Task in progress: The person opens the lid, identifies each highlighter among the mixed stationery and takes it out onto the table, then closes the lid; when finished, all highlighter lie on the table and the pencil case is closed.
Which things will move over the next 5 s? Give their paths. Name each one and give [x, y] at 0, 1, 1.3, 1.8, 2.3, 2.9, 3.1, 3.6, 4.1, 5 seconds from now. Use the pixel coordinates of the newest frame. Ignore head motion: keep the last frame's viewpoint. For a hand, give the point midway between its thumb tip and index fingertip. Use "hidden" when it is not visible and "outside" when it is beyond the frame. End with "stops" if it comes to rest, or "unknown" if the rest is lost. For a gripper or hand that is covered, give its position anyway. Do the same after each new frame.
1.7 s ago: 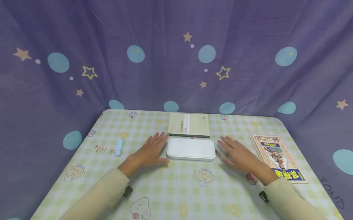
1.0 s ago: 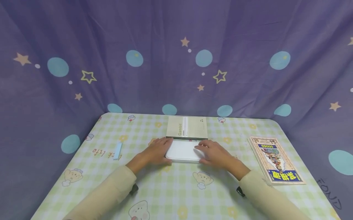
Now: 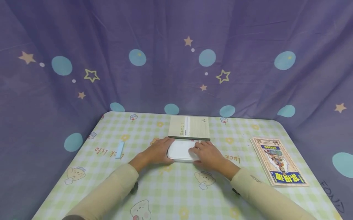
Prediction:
right hand: [188, 157] [188, 155] [188, 155] [189, 154] [197, 153] [203, 147] [204, 143] [204, 132] [203, 126] [205, 125]

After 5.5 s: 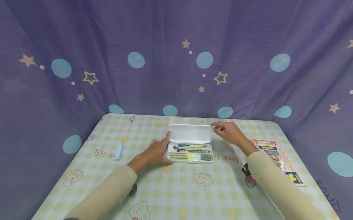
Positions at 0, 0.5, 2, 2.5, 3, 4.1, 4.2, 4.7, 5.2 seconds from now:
yellow highlighter: [194, 147] [194, 147] [195, 147] [195, 147] [195, 147] [202, 143] [204, 143] [209, 141] [216, 142]
right hand: [208, 128] [205, 136] [201, 149] [201, 150] [201, 148] [208, 144] [209, 144] [214, 142] [220, 143]

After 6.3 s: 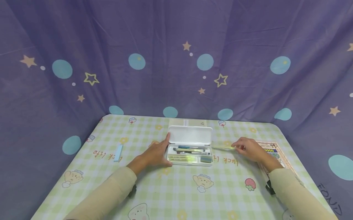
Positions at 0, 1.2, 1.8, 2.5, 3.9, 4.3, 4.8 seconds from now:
right hand: [229, 148] [227, 148] [228, 148] [227, 147] [204, 148] [201, 148] [197, 149]

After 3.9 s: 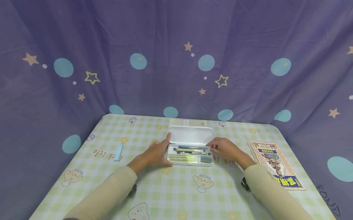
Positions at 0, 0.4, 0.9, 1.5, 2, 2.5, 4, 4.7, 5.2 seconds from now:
yellow highlighter: [190, 150] [190, 150] [190, 150] [190, 150] [189, 150] [189, 150] [194, 148] [199, 147] [203, 147]
right hand: [205, 148] [201, 149] [197, 150] [195, 151] [194, 151] [194, 151] [200, 149] [206, 148] [210, 147]

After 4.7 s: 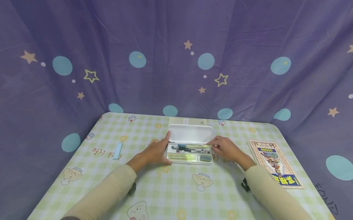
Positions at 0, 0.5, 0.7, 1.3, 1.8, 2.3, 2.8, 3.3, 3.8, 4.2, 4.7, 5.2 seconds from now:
yellow highlighter: [198, 146] [203, 146] [206, 146] [214, 146] [222, 146] [226, 150] stops
right hand: [205, 146] [210, 146] [212, 147] [220, 148] [229, 148] [232, 151] [232, 152] [231, 151] [232, 152] [231, 152] [230, 151] [226, 149]

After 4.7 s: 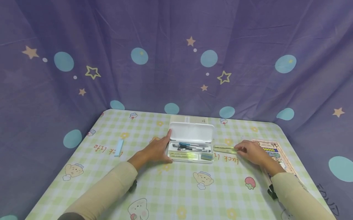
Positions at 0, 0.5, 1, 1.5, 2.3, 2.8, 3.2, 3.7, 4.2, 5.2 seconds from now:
right hand: [232, 150] [228, 148] [218, 147] [207, 149] [192, 154] [189, 155] [190, 156] [189, 156] [191, 156] [196, 153]

